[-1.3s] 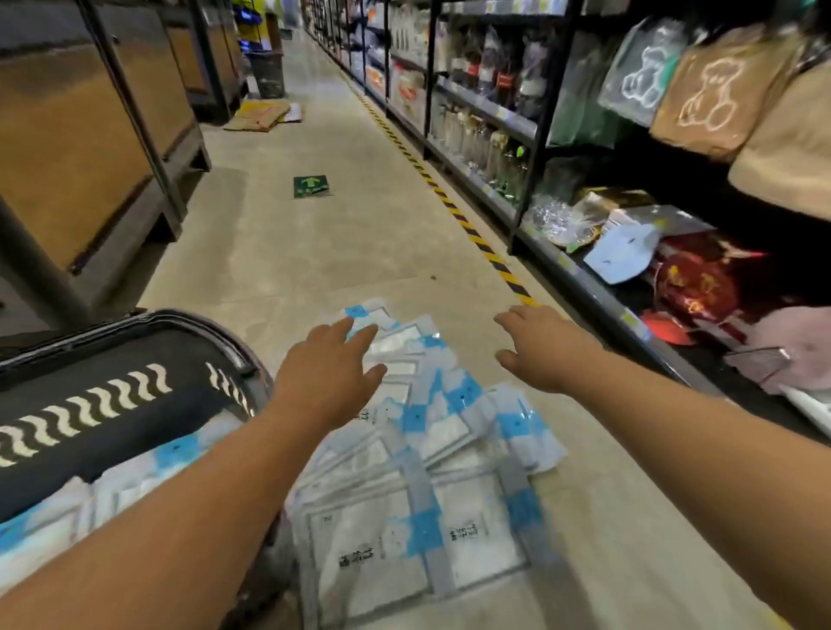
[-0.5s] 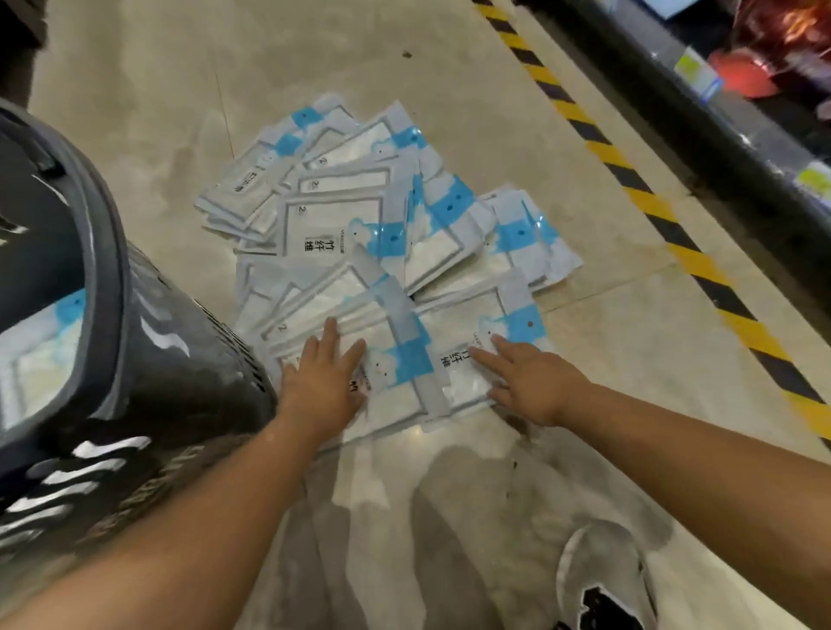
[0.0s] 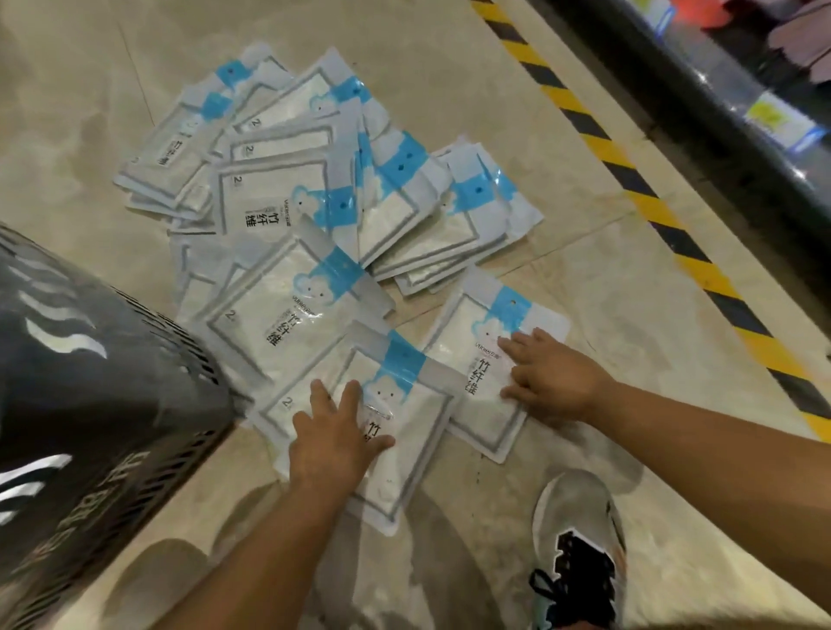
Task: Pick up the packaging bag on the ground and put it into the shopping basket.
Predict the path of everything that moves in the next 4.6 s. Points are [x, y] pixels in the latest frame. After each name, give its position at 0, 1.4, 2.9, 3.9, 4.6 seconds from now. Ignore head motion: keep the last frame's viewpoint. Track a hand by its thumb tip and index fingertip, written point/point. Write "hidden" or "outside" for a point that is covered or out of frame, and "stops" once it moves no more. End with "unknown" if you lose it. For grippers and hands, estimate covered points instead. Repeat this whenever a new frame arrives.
white and blue packaging bag: [383, 422] [342, 231] outside outside outside
white and blue packaging bag: [487, 361] [525, 187] outside outside outside
left hand: [393, 436]/[355, 384] [296, 221]/[290, 227] outside outside outside
right hand: [502, 390]/[532, 395] [586, 174]/[591, 161] outside outside outside

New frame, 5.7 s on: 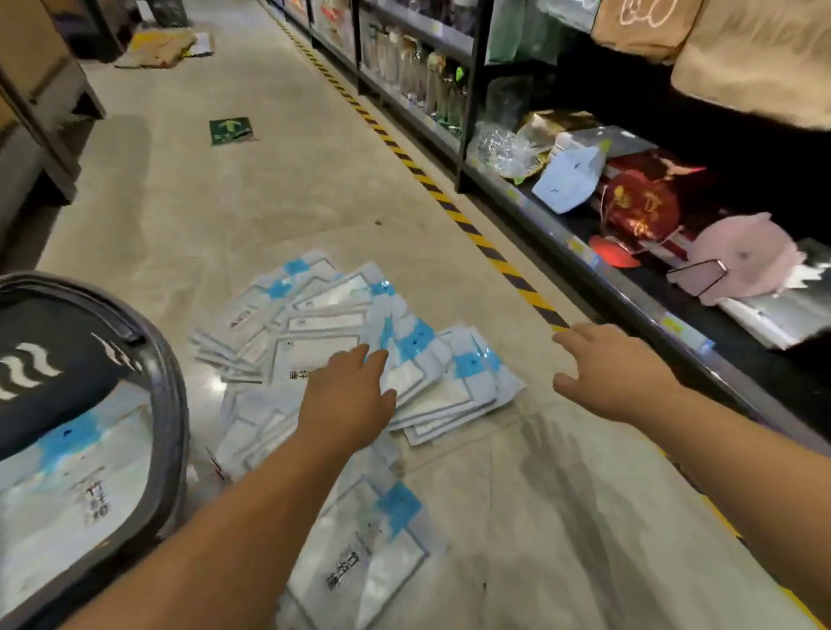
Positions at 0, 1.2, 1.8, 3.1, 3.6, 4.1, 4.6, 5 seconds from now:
white and blue packaging bag: hidden [357, 510] [381, 539] [389, 298] [120, 252] outside outside outside
white and blue packaging bag: [353, 552] [461, 571] [493, 523] [521, 281] [129, 166] outside outside outside
left hand: [394, 386]/[381, 345] [431, 538]/[377, 501] [376, 577]/[322, 553] [376, 294]/[387, 295] outside outside outside outside
right hand: [549, 372]/[551, 331] [495, 578]/[503, 492] [496, 566]/[546, 491] [535, 288]/[536, 290] [274, 195]/[295, 217] outside/[31, 427] [61, 472]/[109, 412] [112, 468]/[64, 429]

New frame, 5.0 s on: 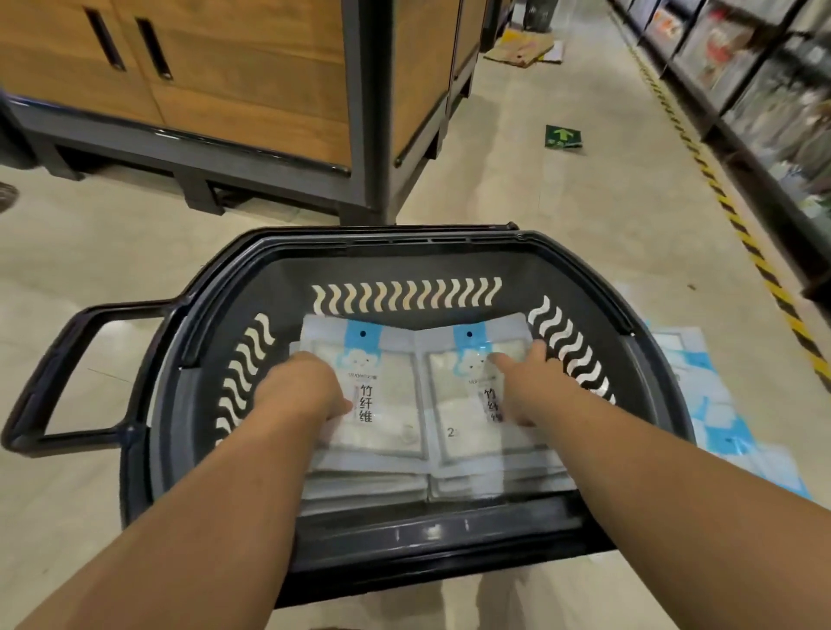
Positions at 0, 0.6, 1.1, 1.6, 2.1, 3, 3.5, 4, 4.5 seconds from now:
white and blue packaging bag: [364, 396] [338, 426] [337, 429] [340, 382] [340, 382] [340, 382] [340, 382] [340, 382] hidden
white and blue packaging bag: [478, 394] [479, 406] [475, 402] [473, 323] stops
black plastic shopping basket: [409, 409] [409, 409] [409, 409] [436, 392] [385, 374] [380, 355] [371, 344] stops
left hand: [346, 402]/[286, 359] [381, 461]/[364, 380] [364, 384]/[337, 358] [294, 325]/[212, 269] [201, 373]/[128, 369] [251, 293]/[214, 308] [437, 228]/[391, 191] [706, 238]/[675, 191] [658, 406]/[637, 366]
right hand: [522, 402]/[491, 351] [480, 450]/[456, 368] [458, 385]/[459, 358] [524, 301]/[516, 244] [520, 262]/[506, 211] [508, 203]/[524, 211] [571, 213]/[578, 178] [810, 279]/outside [784, 442]/[797, 405]

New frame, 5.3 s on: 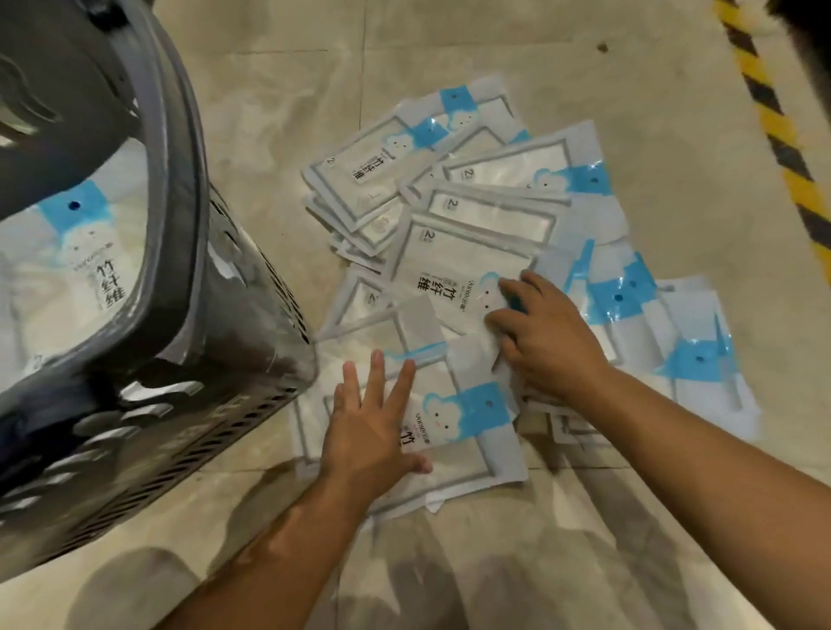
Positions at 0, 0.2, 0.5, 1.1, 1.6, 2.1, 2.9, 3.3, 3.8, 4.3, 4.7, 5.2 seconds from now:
white and blue packaging bag: [426, 435] [433, 446] [430, 453] [387, 469] [413, 456] [418, 428] [420, 356] hidden hidden hidden outside outside
white and blue packaging bag: [364, 348] [364, 348] [379, 361] [376, 368] [488, 323] [509, 292] [647, 239] [669, 101] hidden outside outside [26, 284]
left hand: [439, 459]/[406, 356] [455, 468]/[418, 365] [447, 481]/[423, 377] [407, 500]/[382, 394] [430, 489]/[405, 387] [434, 457]/[385, 373] [385, 353]/[377, 366] [438, 135]/[446, 175] unknown
right hand: [498, 335]/[496, 326] [439, 321]/[461, 302] [427, 343]/[449, 293] [418, 354]/[419, 323] [544, 252]/[526, 252] [505, 325]/[490, 272] [669, 275]/[692, 279] [717, 119]/[720, 161] outside outside [82, 218]/[113, 199] [43, 377]/[46, 255]

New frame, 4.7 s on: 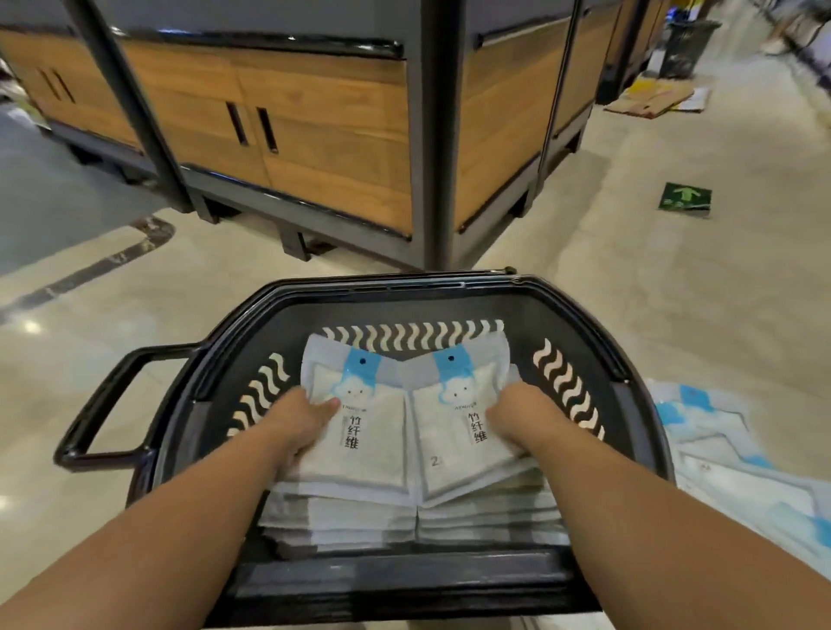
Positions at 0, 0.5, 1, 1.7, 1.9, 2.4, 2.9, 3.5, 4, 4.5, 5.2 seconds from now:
white and blue packaging bag: [353, 422] [354, 437] [351, 444] [576, 426] stops
white and blue packaging bag: [465, 416] [475, 436] [478, 441] [501, 454] stops
white and blue packaging bag: [691, 621] [691, 621] [691, 621] [691, 621] [691, 621] [691, 621] [691, 621] outside outside outside outside
left hand: [336, 400]/[316, 405] [385, 479]/[398, 403] [371, 488]/[387, 410] [534, 309]/[518, 262] [637, 319]/[608, 271] outside [710, 629]/[694, 558] outside/[635, 574] outside/[620, 613] [692, 609]/[688, 613] outside
right hand: [499, 408]/[506, 399] [446, 483]/[454, 407] [452, 473]/[471, 404] [636, 316]/[655, 281] [788, 346]/[818, 302] outside outside outside outside outside outside

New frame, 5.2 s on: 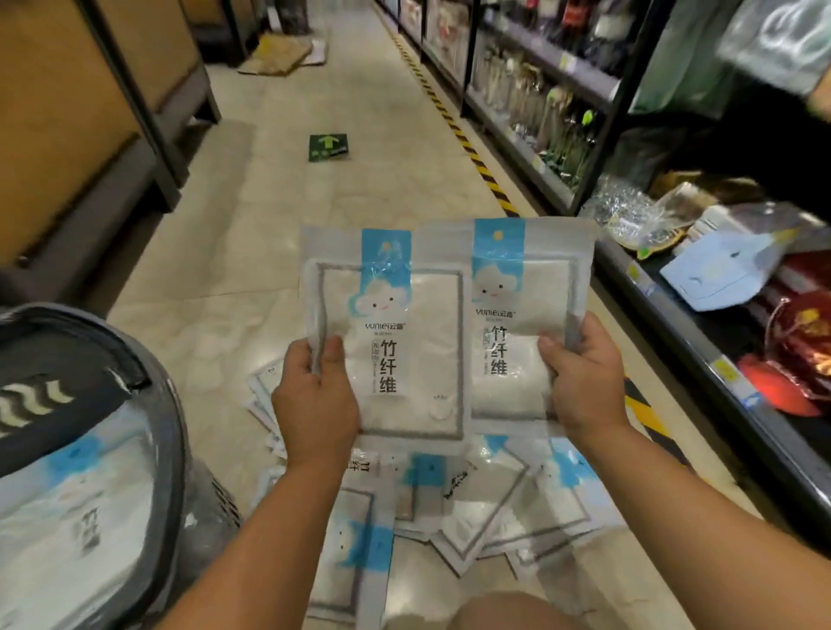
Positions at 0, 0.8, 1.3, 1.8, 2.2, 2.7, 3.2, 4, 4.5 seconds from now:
white and blue packaging bag: [386, 338] outside outside outside outside outside outside hidden hidden
white and blue packaging bag: [519, 327] outside outside [30, 545] [41, 550] [79, 531] stops
left hand: [334, 340]/[337, 369] outside outside outside outside outside [144, 343]/[117, 294] [380, 490]/[376, 440] [329, 536]/[354, 473]
right hand: [541, 342]/[544, 325] outside outside [54, 513]/[41, 446] [65, 606]/[43, 524] outside [269, 309]/[265, 252] [513, 439]/[511, 394] [488, 536]/[467, 468]

